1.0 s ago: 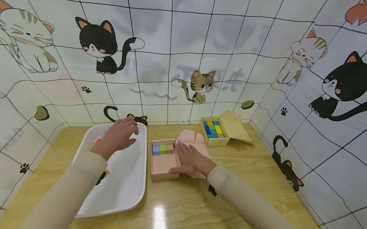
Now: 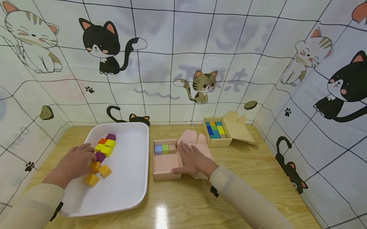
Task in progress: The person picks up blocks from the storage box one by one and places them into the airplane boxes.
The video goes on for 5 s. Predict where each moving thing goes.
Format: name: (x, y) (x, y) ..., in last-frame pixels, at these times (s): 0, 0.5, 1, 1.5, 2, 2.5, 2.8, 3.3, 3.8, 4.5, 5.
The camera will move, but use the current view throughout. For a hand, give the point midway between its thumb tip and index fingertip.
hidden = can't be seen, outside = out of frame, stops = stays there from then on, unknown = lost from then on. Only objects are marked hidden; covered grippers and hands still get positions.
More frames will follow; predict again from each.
orange block: (95, 167) (95, 167) (100, 151) (140, 141) (159, 150) (160, 155) stops
left hand: (96, 169) (96, 169) (100, 153) (138, 142) (159, 152) (162, 154) (162, 153) (155, 145) (110, 148) (94, 181) (94, 183)

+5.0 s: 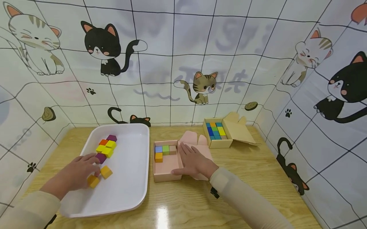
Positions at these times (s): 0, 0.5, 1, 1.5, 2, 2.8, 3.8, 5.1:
orange block: (93, 181) (91, 172) (117, 152) (145, 147) (165, 152) (167, 157) stops
left hand: (95, 184) (95, 174) (117, 153) (148, 148) (167, 154) (173, 153) (165, 152) (106, 172)

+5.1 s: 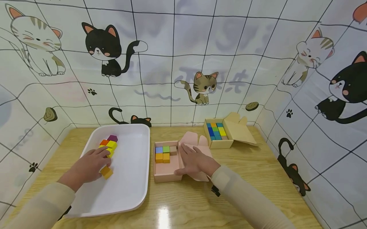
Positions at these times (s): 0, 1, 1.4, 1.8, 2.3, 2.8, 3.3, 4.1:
orange block: (106, 172) (126, 153) (143, 146) (165, 147) (175, 150) (175, 155) stops
left hand: (107, 172) (126, 155) (144, 149) (165, 148) (177, 152) (178, 154) (178, 152) (161, 144)

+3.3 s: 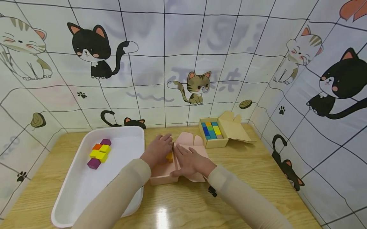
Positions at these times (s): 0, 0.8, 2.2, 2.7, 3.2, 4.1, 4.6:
purple block: (93, 163) (93, 163) (93, 163) (94, 165) (93, 167) (120, 152) (147, 155)
left hand: (174, 153) (155, 146) (94, 164) (94, 163) (94, 166) (120, 152) (148, 157)

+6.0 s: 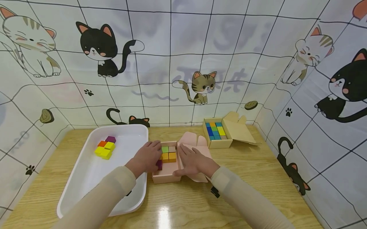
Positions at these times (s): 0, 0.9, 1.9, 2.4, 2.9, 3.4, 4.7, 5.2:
yellow block: (106, 154) (106, 154) (106, 154) (106, 154) (107, 154) (105, 156) (135, 145) (160, 153)
left hand: (161, 162) (149, 150) (112, 148) (107, 154) (106, 153) (105, 154) (135, 145) (160, 153)

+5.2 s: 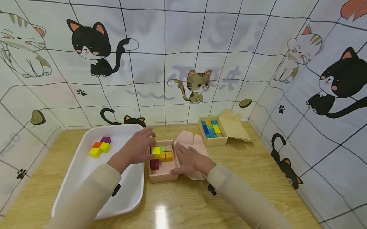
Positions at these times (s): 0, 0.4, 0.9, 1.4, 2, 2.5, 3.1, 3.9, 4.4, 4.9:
yellow block: (156, 152) (163, 158) (162, 162) stops
yellow block: (95, 153) (95, 153) (95, 153) (95, 153) (95, 153) (95, 153) (96, 153) (95, 159) (101, 148) (145, 148)
left hand: (157, 153) (164, 159) (162, 163) (162, 161) (132, 141) (98, 150) (95, 152) (95, 158) (105, 149) (147, 149)

